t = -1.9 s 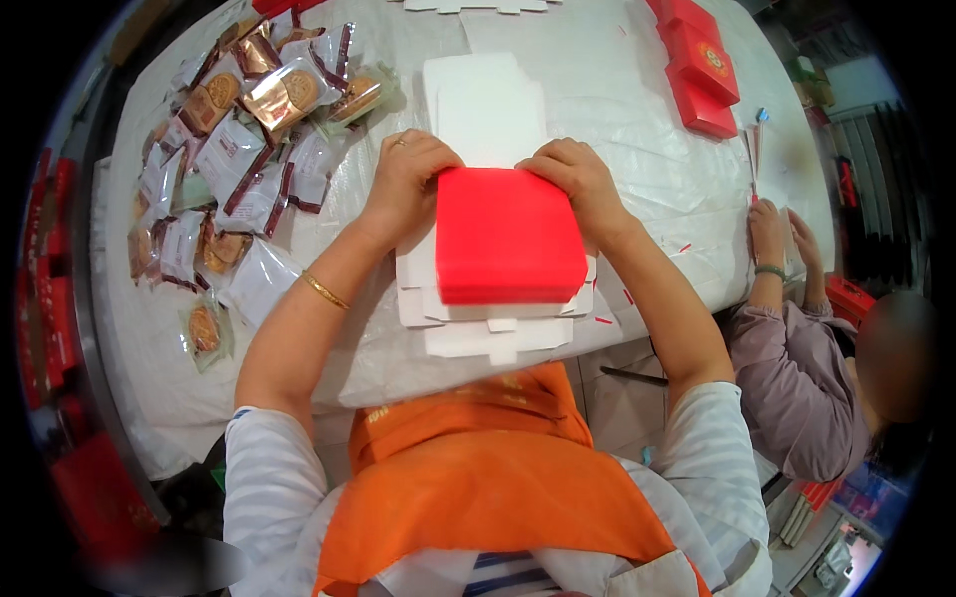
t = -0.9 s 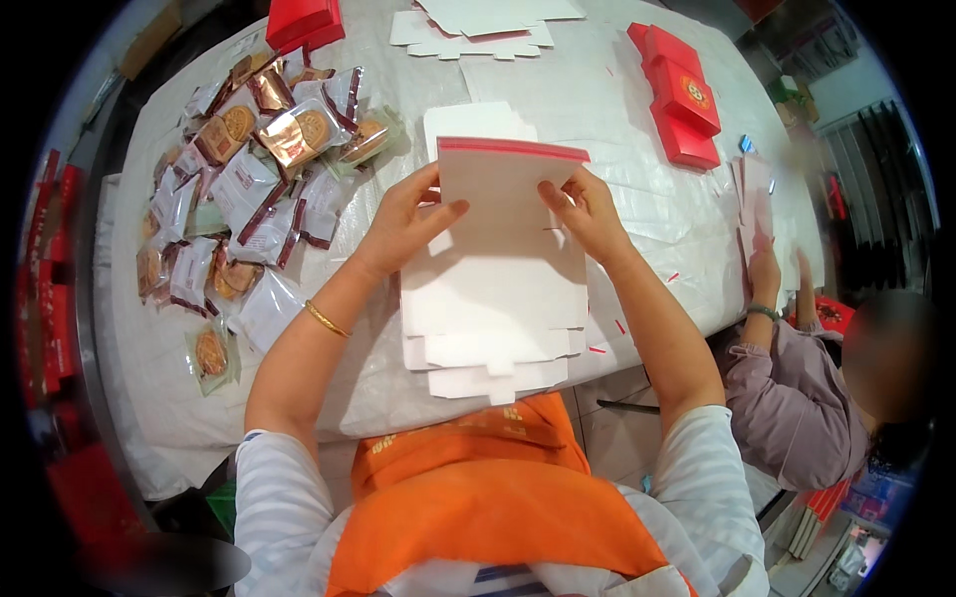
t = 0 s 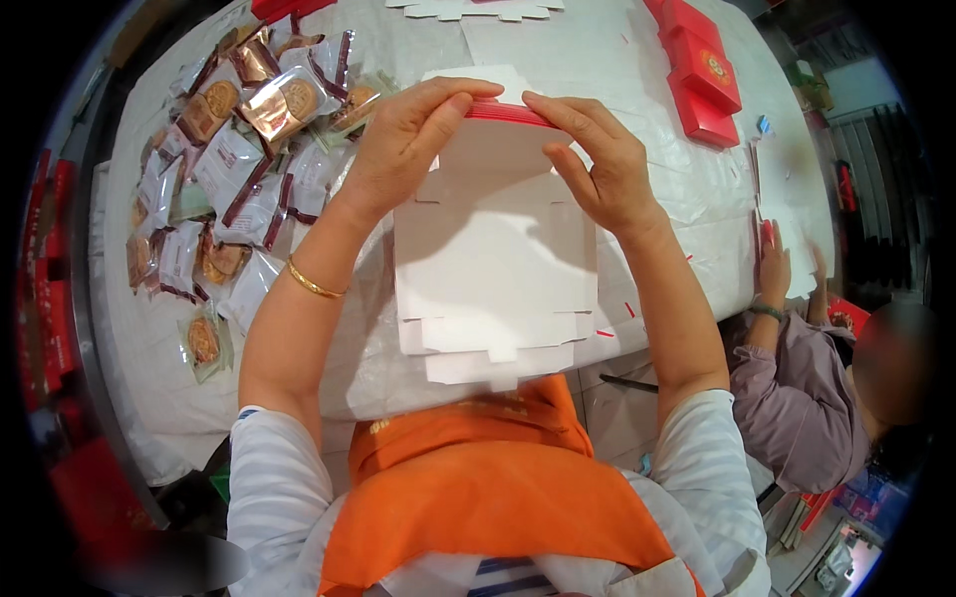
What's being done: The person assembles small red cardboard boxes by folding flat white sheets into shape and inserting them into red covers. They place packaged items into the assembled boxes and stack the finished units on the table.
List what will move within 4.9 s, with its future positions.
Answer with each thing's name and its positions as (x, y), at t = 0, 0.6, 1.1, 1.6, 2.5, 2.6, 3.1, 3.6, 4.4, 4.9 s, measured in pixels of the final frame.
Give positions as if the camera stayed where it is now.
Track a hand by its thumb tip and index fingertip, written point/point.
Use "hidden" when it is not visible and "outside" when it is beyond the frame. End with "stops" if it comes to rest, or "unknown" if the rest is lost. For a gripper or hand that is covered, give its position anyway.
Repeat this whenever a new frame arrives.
bunch of red-and-white flat box blanks: (496, 231) (492, 234) (489, 259) (480, 253) (471, 265) (471, 264) (468, 267) (467, 257) (474, 258) (471, 250)
left hand: (462, 103)/(490, 94) (471, 95)/(506, 72) (472, 110)/(501, 91) (484, 139)/(493, 110) (463, 121)/(459, 108) (453, 122)/(452, 92) (436, 390)/(443, 374) (467, 360)/(469, 356) (465, 354)/(472, 335) (461, 333)/(466, 317)
right hand: (559, 125)/(536, 106) (532, 81)/(527, 76) (528, 98)/(527, 109) (504, 134)/(522, 141) (513, 124)/(506, 120) (517, 110)/(510, 90) (504, 392)/(496, 375) (494, 362)/(501, 356) (505, 357)/(515, 350) (516, 331)/(519, 317)

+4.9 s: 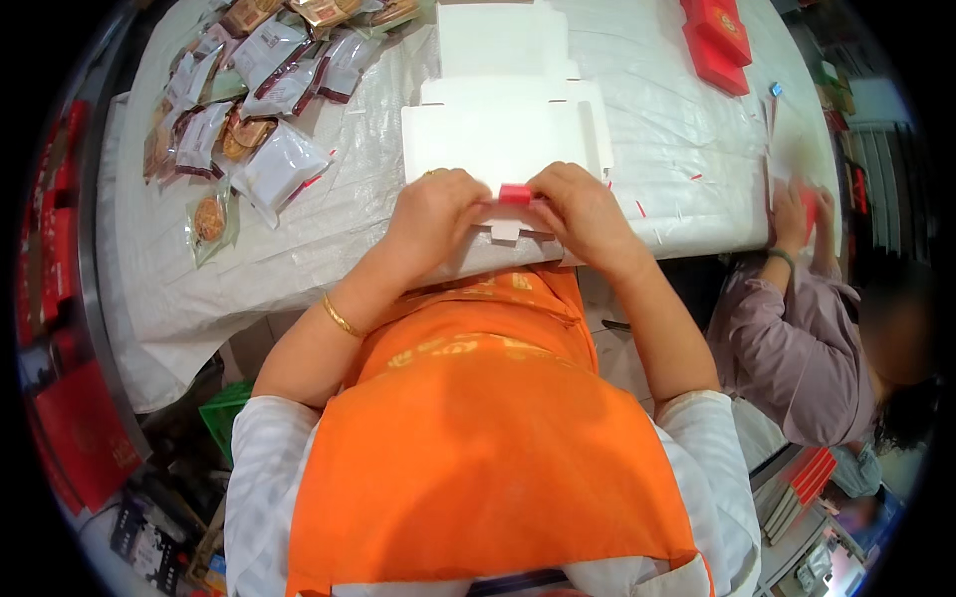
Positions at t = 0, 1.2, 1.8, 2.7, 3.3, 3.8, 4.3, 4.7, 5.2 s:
bunch of red-and-white flat box blanks: (493, 127) (513, 126) (517, 127) (503, 138) (509, 131) (493, 120) (488, 120) (486, 121) (506, 138)
left hand: (477, 209)/(483, 191) (428, 133)/(410, 126) (434, 128)/(430, 124) (426, 99)/(425, 86) (499, 204)/(496, 160) (488, 204)/(474, 182) (490, 202)/(470, 164) (491, 200)/(470, 164) (430, 98)/(408, 85)
right hand: (532, 209)/(536, 195) (594, 151)/(615, 146) (593, 152)/(600, 144) (593, 190)/(564, 164) (559, 206)/(550, 190) (544, 174)/(538, 153) (539, 181)/(538, 155) (536, 183)/(533, 148) (551, 209)/(551, 205)

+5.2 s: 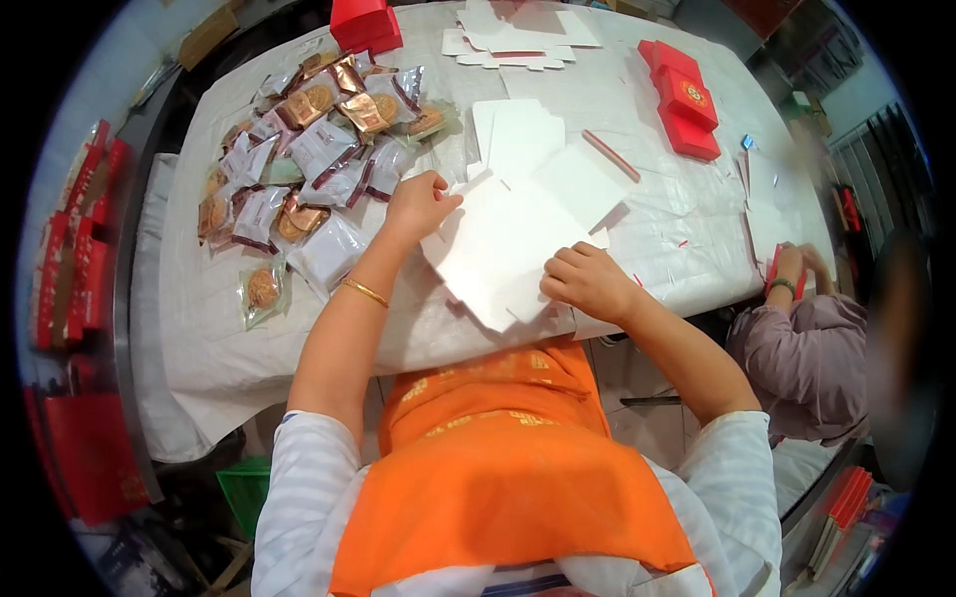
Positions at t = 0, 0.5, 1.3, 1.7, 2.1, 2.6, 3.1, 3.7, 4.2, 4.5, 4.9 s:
bunch of red-and-white flat box blanks: (520, 231) (512, 221) (529, 227) (534, 220) (535, 204) (536, 211) (521, 205) (524, 233) (520, 228) (513, 218) (509, 221)
left hand: (456, 199)/(437, 186) (459, 222)/(459, 216) (446, 257)/(453, 239) (473, 239)/(494, 223) (504, 238)/(501, 217) (505, 242)/(515, 199) (465, 226)/(437, 184) (442, 233)/(446, 230) (439, 256)/(435, 247) (477, 257)/(470, 206) (493, 296)/(468, 221)
right hand: (559, 289)/(559, 285) (583, 250)/(585, 249) (501, 307)/(500, 293) (506, 289)/(515, 281) (527, 265)/(543, 269) (525, 266)/(545, 268) (479, 228)/(477, 226) (582, 158)/(580, 140) (587, 238)/(597, 215) (576, 207)/(574, 174) (544, 291)/(530, 244)

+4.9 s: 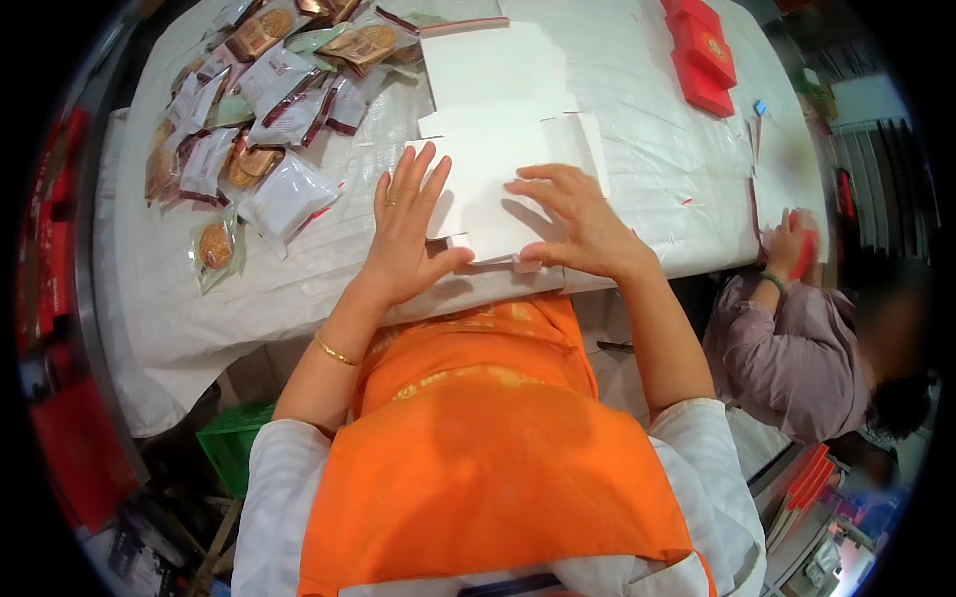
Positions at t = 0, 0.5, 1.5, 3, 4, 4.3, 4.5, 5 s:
bunch of red-and-white flat box blanks: (496, 161) (497, 170) (582, 221) (507, 196) (481, 109) stops
red cardboard box with white inside: hidden hidden hidden (577, 109) (544, 218) (532, 211) (534, 239) (512, 329)
left hand: (473, 249)/(446, 161) (476, 262)/(446, 169) (372, 120)/(379, 101) (422, 167)/(414, 155) (426, 208)/(416, 172) (456, 221)/(423, 145) (483, 261)/(469, 169) (490, 319)/(490, 298)
right hand: (531, 244)/(519, 189) (529, 257)/(518, 201) (609, 150)/(610, 146) (717, 147)/(723, 157) (646, 183)/(619, 152) (608, 195)/(592, 152) (606, 204)/(579, 168) (543, 306)/(504, 249)

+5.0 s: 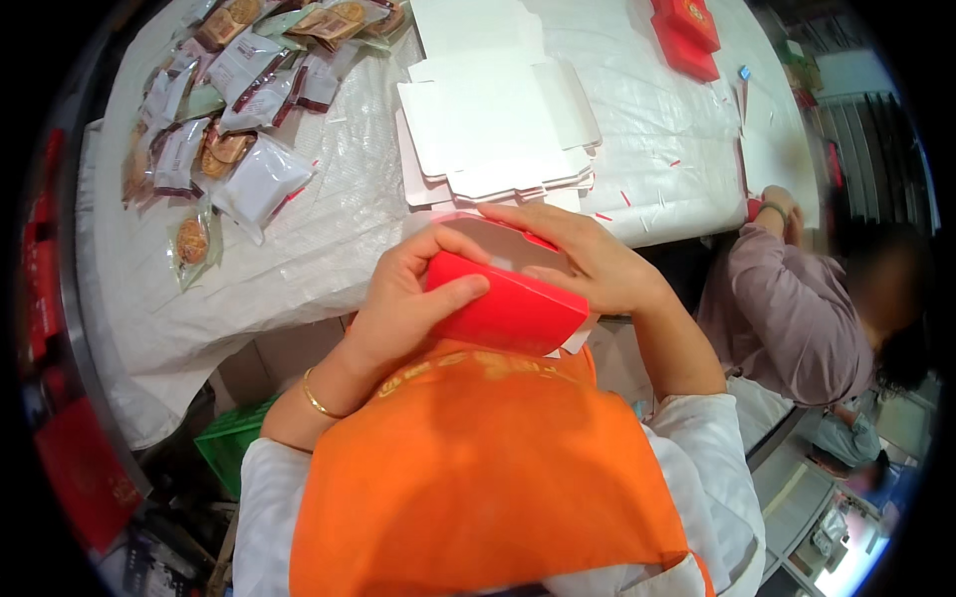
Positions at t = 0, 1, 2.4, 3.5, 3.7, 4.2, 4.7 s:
red cardboard box with white inside: (505, 296) (508, 295) (483, 314) (477, 301) (476, 310) (451, 305) (453, 305)
left hand: (480, 285)/(478, 263) (482, 279)/(478, 260) (442, 338)/(426, 288) (449, 312)/(437, 256) (447, 323)/(445, 283) (445, 312)/(426, 275) (446, 310)/(427, 272)
right hand: (536, 269)/(491, 211) (524, 225)/(501, 205) (529, 198)/(532, 188) (503, 252)/(479, 233) (513, 246)/(491, 235) (495, 265)/(483, 252) (486, 262)/(485, 245)

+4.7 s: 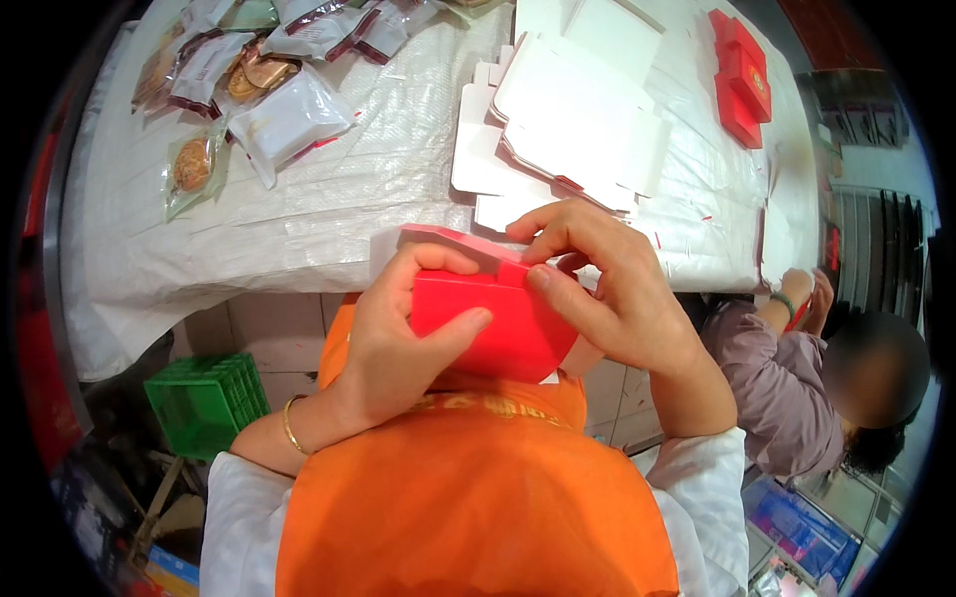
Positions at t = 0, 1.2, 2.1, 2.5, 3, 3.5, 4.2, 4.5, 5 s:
left hand: (478, 317)/(466, 269) (480, 313)/(469, 270) (480, 336)/(482, 286) (485, 338)/(482, 291) (483, 340)/(467, 296) (485, 341)/(477, 297) (485, 322)/(472, 278) (484, 323)/(473, 276) (468, 311)/(466, 272)
right hand: (540, 275)/(542, 256) (552, 287)/(544, 281) (559, 284)/(547, 282) (551, 293)/(543, 286) (552, 300)/(549, 292) (551, 306)/(557, 298) (549, 295)/(554, 291) (549, 296)/(551, 295) (545, 293)/(528, 281)

